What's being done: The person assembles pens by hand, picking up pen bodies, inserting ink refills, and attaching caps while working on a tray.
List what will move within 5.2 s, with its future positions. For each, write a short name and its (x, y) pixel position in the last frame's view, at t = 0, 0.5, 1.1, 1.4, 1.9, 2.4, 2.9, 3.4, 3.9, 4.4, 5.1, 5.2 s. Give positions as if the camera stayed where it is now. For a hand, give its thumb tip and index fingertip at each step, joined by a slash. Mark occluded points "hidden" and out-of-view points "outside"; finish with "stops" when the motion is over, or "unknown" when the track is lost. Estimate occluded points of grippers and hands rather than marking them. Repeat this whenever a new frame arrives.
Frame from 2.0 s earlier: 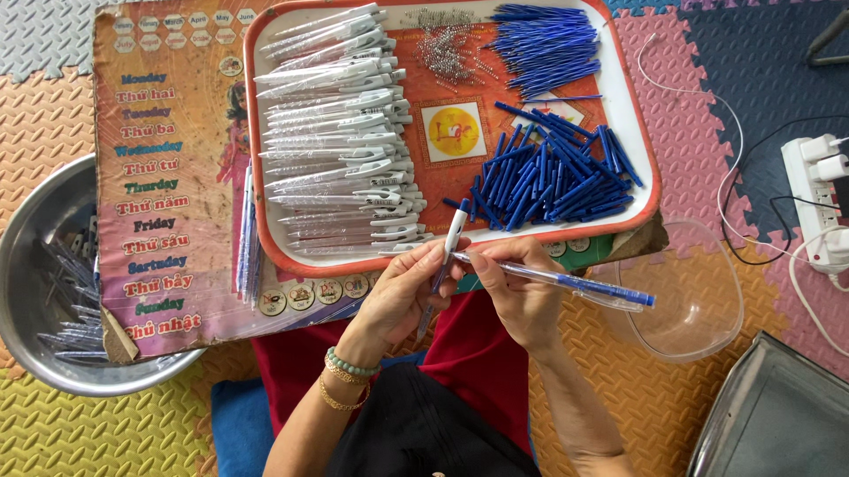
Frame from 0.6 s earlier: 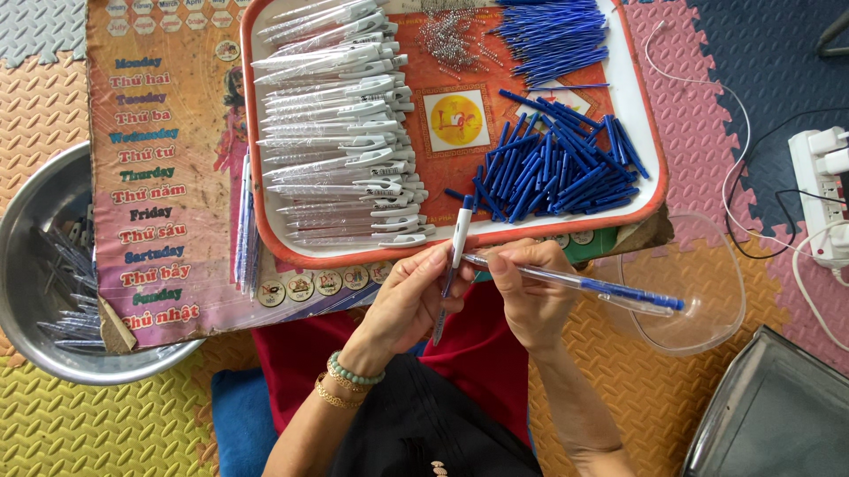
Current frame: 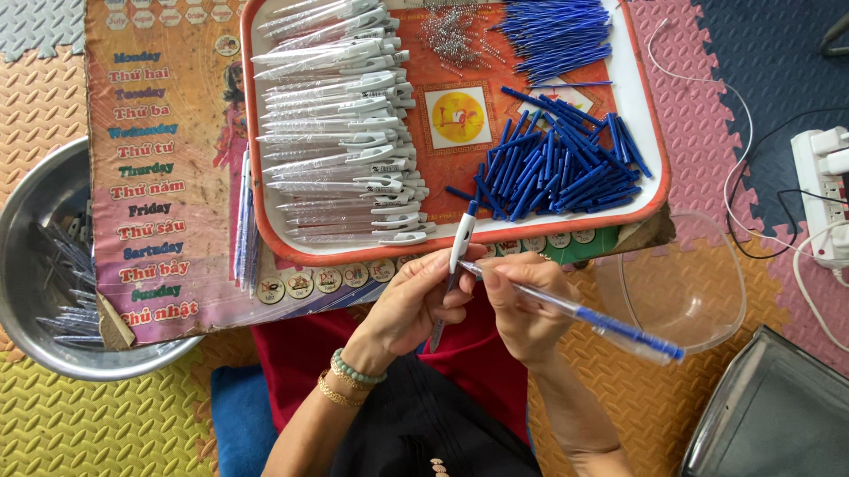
clear pen with blue top: (570, 309) (573, 306) (588, 323) (554, 187) (576, 126) (581, 137) (522, 238) (544, 220) (597, 180) (648, 101) (564, 61) (561, 58)
clear pen barrel with white clip: (451, 281) (451, 280) (438, 275) (446, 285) (454, 290) (454, 285) (424, 244) (395, 239) (380, 241) (370, 222) (396, 144) (390, 105)
blue pen plunger: (472, 208) (471, 209) (458, 208) (482, 223) (509, 205) hidden hidden hidden hidden hidden hidden hidden
thin blue ink refill: hidden hidden hidden hidden hidden hidden hidden (485, 225) (512, 201) (561, 99) hidden hidden
left hand: (448, 256)/(480, 245) (450, 258)/(480, 247) (439, 252)/(461, 232) (446, 256)/(477, 259) (460, 262)/(490, 250) (457, 253)/(481, 240) (468, 253)/(471, 254) (427, 238)/(447, 224) (416, 256)/(435, 220) (409, 230)/(421, 207) (440, 130)/(437, 135) (427, 91)/(421, 107)
right hand: (483, 266)/(499, 272) (480, 265)/(497, 272) (502, 273)/(499, 276) (491, 217)/(469, 207) (536, 157)/(511, 182) (561, 160)/(560, 158) (499, 231)/(471, 248) (506, 218)/(497, 210) (559, 176)/(550, 184) (619, 81)/(604, 88) (566, 81)/(576, 74) (564, 81)/(571, 67)

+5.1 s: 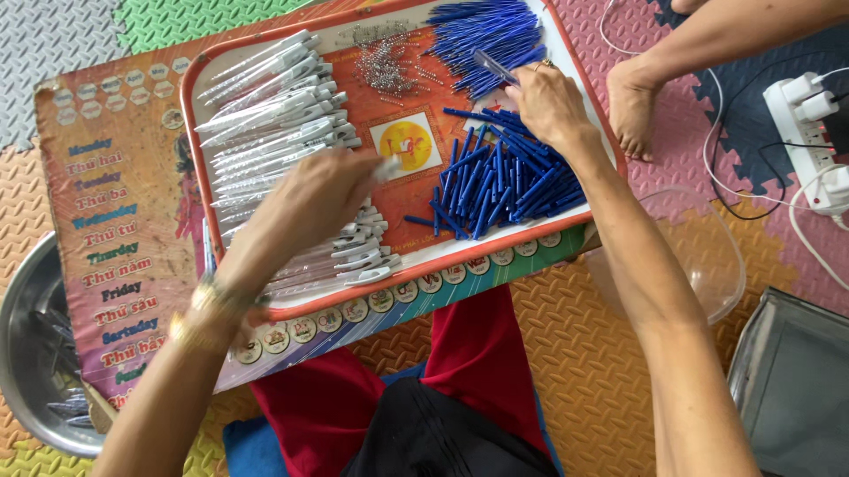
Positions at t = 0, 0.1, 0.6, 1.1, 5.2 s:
clear pen with blue top: (501, 72) (496, 70) (532, 284) (470, 339) (477, 328)
clear pen barrel with white clip: (338, 189) (331, 150) (321, 81) (257, 87) hidden
left hand: (376, 169)/(379, 172) (364, 130)/(362, 146) (346, 77)/(359, 91) (273, 86)/(275, 77) unknown
right hand: (507, 90)/(516, 82) (503, 92)/(507, 77) (524, 284)/(510, 270) (472, 343)/(471, 352) (468, 333)/(467, 338)

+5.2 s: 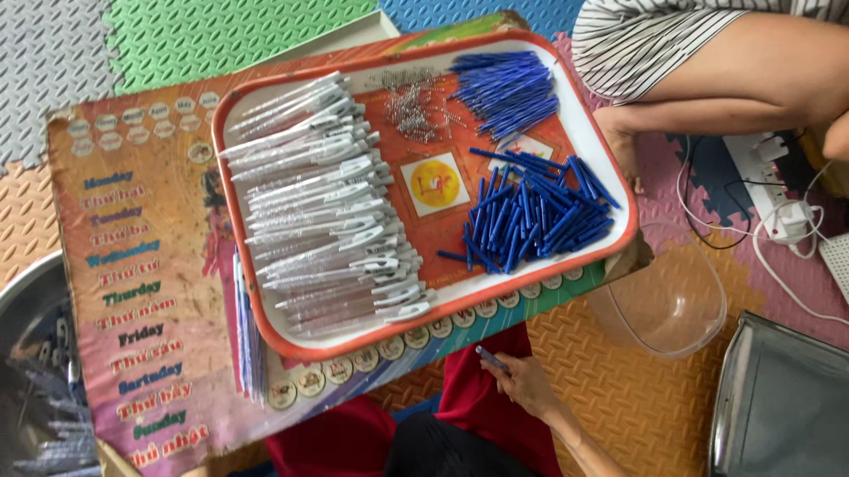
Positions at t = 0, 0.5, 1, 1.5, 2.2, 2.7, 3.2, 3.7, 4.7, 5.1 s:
clear pen with blue top: (494, 360) (487, 364) (485, 356) (494, 358) (494, 361) (567, 368) (535, 345) (535, 355) (546, 370) (556, 364)
bunch of assembled pens: hidden hidden hidden (192, 320) (216, 314) stops
clear pen barrel with white clip: hidden hidden hidden (178, 318) (168, 301) (307, 361) (402, 361) (417, 356) (428, 353) (434, 356)
blue pen plunger: hidden hidden hidden (165, 239) (147, 234) (313, 276) (412, 285) (428, 285) (437, 282) (447, 283)
right hand: (486, 366)/(483, 371) (483, 368)/(477, 363) (483, 360)/(477, 358) (483, 365)/(480, 364) (485, 368)/(480, 365) (575, 378)/(512, 373) (455, 351)/(465, 343) (450, 346)/(464, 341) (460, 346)/(476, 347) (466, 347)/(481, 347)

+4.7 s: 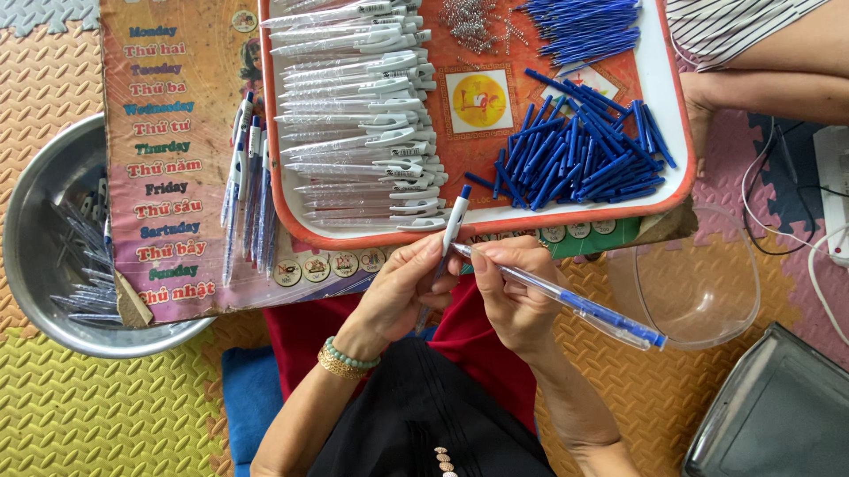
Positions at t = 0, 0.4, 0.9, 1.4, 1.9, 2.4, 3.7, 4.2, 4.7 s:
clear pen with blue top: (560, 294) (573, 289) (527, 332) (595, 312) (542, 223) (515, 219) (635, 135) (534, 206) (576, 159)
clear pen barrel with white clip: (440, 262) (445, 265) (450, 247) (431, 260) (448, 282) (433, 301) (456, 303) (457, 307) (442, 313)
blue pen plunger: (466, 192) (476, 194) (466, 187) (448, 199) (492, 232) (497, 249) hidden hidden hidden
thin blue ink refill: hidden hidden hidden hidden hidden hidden (494, 246) (507, 249) (516, 230)
left hand: (440, 242)/(467, 226) (445, 242)/(476, 230) (445, 245)/(468, 227) (435, 249)/(454, 239) (451, 273)/(473, 247) (436, 280)/(458, 258) (474, 269)/(497, 240) (486, 270)/(509, 253) (475, 274)/(495, 261)
right hand: (475, 254)/(492, 258) (482, 255)/(497, 259) (465, 272)/(469, 270) (558, 266)/(532, 258) (513, 242)/(484, 233) (505, 232)/(492, 227) (587, 153)/(597, 149) (511, 235)/(509, 236) (547, 185)/(541, 202)

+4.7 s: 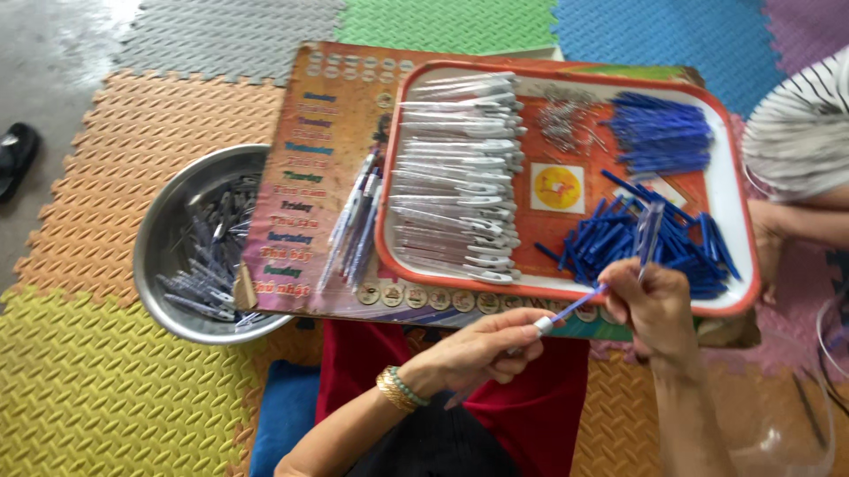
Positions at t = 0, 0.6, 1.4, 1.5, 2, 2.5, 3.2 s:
clear pen with blue top: (645, 252) (741, 188) (704, 235) (703, 234) (711, 235) (705, 233) (679, 226)
clear pen barrel with white clip: (499, 362) (495, 324) (525, 137) (525, 132) (447, 85) (448, 99) hidden
thin blue ink refill: (578, 303) (672, 182) hidden hidden hidden hidden hidden
left hand: (537, 332)/(556, 325) (535, 288)/(556, 280) (525, 155)/(523, 159) (523, 151)/(520, 160) (487, 88)/(478, 100) (470, 105)/(480, 93) (352, 178)/(346, 172)
right hand: (614, 268)/(606, 283) (712, 177)/(699, 189) (708, 242)/(714, 230) (709, 242)/(714, 232) (720, 244)/(721, 234) (714, 244)/(714, 236) (700, 241)/(695, 226)

